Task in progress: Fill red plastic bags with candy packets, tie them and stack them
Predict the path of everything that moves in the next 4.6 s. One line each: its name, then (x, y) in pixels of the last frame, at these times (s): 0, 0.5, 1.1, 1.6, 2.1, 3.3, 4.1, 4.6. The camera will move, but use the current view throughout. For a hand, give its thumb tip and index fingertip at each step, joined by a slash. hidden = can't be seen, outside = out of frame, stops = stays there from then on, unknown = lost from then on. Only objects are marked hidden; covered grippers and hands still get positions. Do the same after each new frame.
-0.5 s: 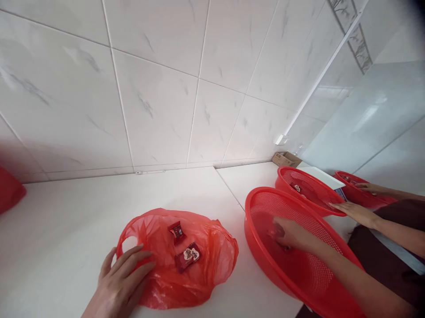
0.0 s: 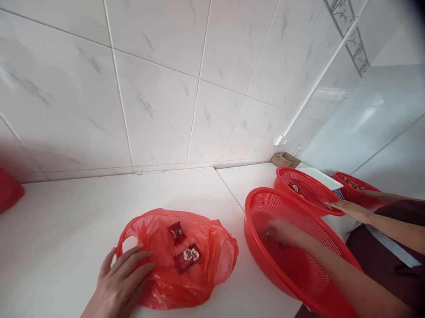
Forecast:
red plastic bag: (179, 259) (179, 259) (179, 259) (179, 259) (179, 259) (179, 259) (179, 259) (169, 274)
red plastic colander basket: (302, 254) (302, 254) (302, 254) (309, 255) hidden (280, 244) stops
handful of red and silver candy packets: (264, 238) (241, 248) (181, 251) (181, 251) (181, 251) (181, 251) (181, 251) hidden
small red and gold candy packet: hidden hidden hidden hidden (272, 273) (272, 232) hidden hidden
left hand: (147, 277)/(152, 268) (145, 275)/(155, 268) (144, 281)/(152, 280) (146, 280)/(152, 275) (147, 280)/(153, 274) (143, 278)/(153, 278) (117, 253)/(105, 235) (80, 200)/(73, 180)

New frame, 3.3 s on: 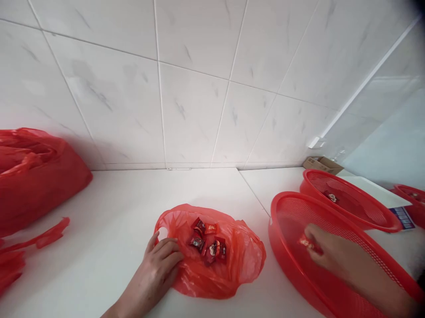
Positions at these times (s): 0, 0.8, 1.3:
left hand: (176, 261)/(184, 263) (158, 235)/(149, 218) (142, 186)/(135, 169)
right hand: (311, 243)/(319, 249) (254, 257)/(273, 235) (279, 196)/(273, 195)

